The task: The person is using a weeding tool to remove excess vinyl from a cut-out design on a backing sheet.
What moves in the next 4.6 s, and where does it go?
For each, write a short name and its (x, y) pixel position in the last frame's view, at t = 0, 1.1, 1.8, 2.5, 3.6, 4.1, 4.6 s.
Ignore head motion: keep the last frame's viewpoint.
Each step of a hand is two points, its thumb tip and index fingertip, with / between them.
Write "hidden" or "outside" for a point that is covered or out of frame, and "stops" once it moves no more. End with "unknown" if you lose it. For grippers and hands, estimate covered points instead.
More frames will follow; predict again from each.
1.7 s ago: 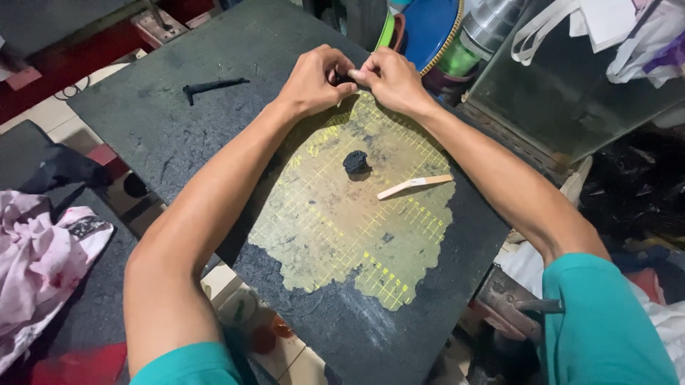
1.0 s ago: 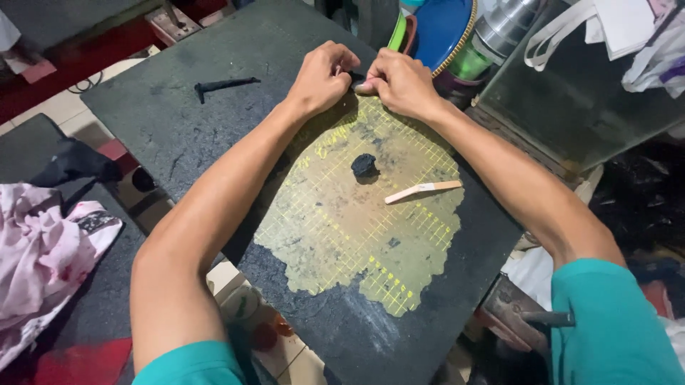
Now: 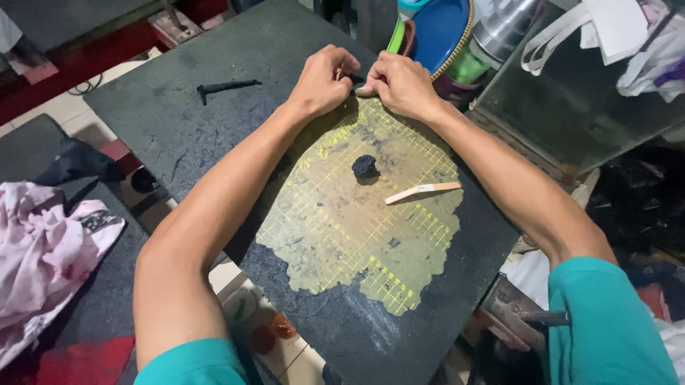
left hand: (342, 79)/(354, 72) (341, 79)/(352, 71) (336, 74)/(348, 61) (339, 76)/(351, 64) (337, 75)/(351, 62) (372, 89)/(365, 75) (371, 88)/(360, 75)
right hand: (364, 81)/(376, 89) (365, 77)/(378, 86) (361, 83)/(370, 89) (362, 83)/(368, 89) (378, 74)/(370, 88) (380, 52)/(385, 71) (387, 97)/(388, 92)

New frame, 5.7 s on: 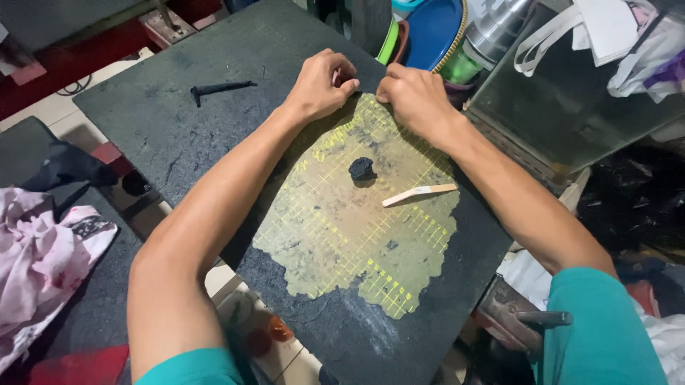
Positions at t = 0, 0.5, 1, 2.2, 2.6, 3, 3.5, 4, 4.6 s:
left hand: (357, 80)/(353, 78) (358, 81)/(353, 79) (361, 83)/(356, 82) (378, 93)/(376, 73) (383, 79)/(384, 67) (361, 85)/(358, 88) (276, 38)/(274, 36) (323, 100)/(316, 93) (272, 44)/(269, 52)
right hand: (391, 90)/(388, 96) (394, 80)/(390, 83) (393, 80)/(401, 76) (393, 64)/(389, 51) (390, 65)/(382, 57) (398, 83)/(373, 78) (353, 179)/(347, 161) (352, 154)/(350, 154) (324, 87)/(320, 90)

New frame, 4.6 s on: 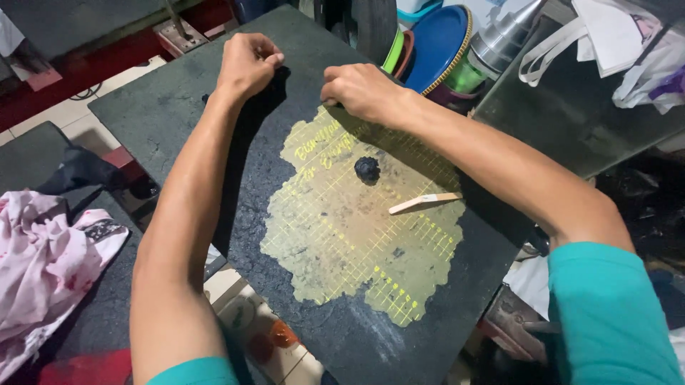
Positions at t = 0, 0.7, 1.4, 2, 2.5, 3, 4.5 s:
left hand: (280, 54)/(277, 61) (277, 58)/(270, 68) (280, 65)/(275, 69) (301, 97)/(302, 95) (299, 97)/(301, 95) (299, 100)/(301, 97) (296, 101)/(298, 101)
right hand: (330, 96)/(326, 99) (346, 92)/(334, 102) (320, 91)/(330, 98) (317, 80)/(326, 90) (321, 91)/(329, 97) (311, 103)/(322, 95) (331, 91)/(345, 98)

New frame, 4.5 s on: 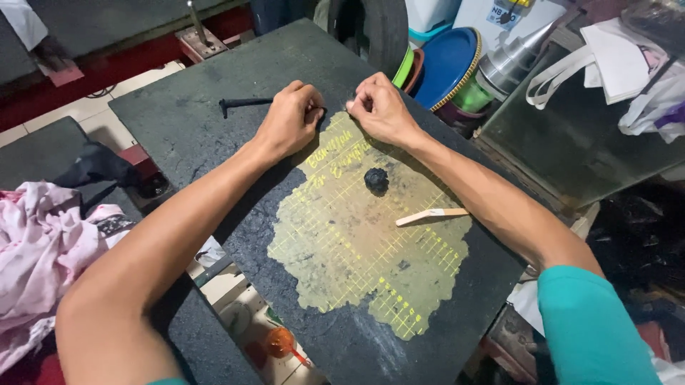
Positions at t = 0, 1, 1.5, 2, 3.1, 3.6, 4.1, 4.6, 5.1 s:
black ball of vinyl scraps: (376, 180) (376, 180) (376, 180) (376, 180) (372, 178) (382, 166) stops
left hand: (315, 112)/(317, 111) (320, 114)/(321, 107) (314, 113)/(317, 111) (317, 113)/(320, 116) (294, 85)/(300, 81) (294, 154)/(310, 152) (296, 192)/(309, 181) stops
right hand: (349, 104)/(362, 111) (348, 103)/(357, 105) (374, 113)/(377, 113) (382, 65)/(377, 74) (379, 181)/(370, 167) (370, 180)/(410, 168) (386, 164)/(410, 157) (399, 156)/(413, 157) (419, 146)/(427, 154)

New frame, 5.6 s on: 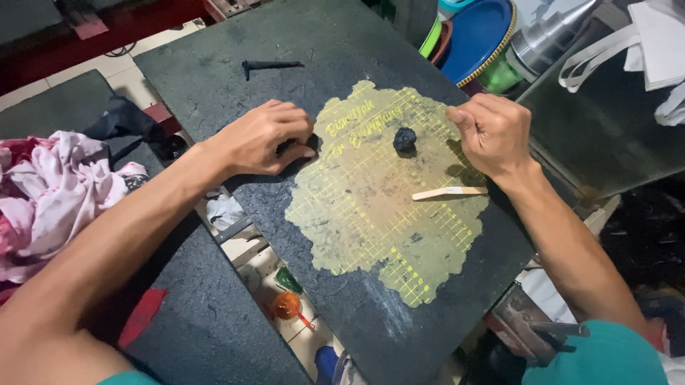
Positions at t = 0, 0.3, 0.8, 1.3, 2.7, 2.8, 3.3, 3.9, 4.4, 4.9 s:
left hand: (313, 154)/(298, 150) (319, 145)/(317, 148) (325, 159)/(322, 140) (306, 134)/(306, 130) (328, 145)/(309, 146) (324, 144)/(309, 144) (325, 150)/(322, 151) (311, 146)/(307, 145) (307, 150)/(310, 144) (291, 95)/(301, 75)
right hand: (450, 109)/(457, 127) (452, 111)/(455, 129) (455, 106)/(461, 130) (460, 100)/(466, 129) (476, 84)/(476, 120) (474, 85)/(476, 120) (473, 86)/(472, 117) (336, 142)/(324, 128) (313, 137)/(313, 141) (313, 134)/(315, 134)

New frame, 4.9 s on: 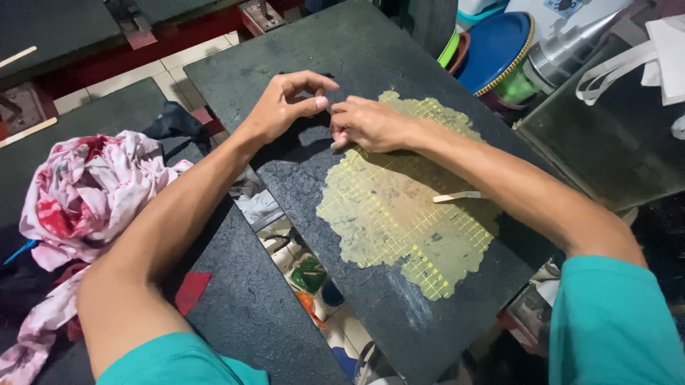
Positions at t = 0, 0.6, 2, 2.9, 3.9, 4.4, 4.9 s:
right hand: (342, 137)/(344, 138) (337, 154)/(343, 149) (341, 147)/(345, 149) (335, 149)/(342, 148) (330, 147)/(338, 148) (343, 162)/(341, 157) (329, 143)/(338, 144)

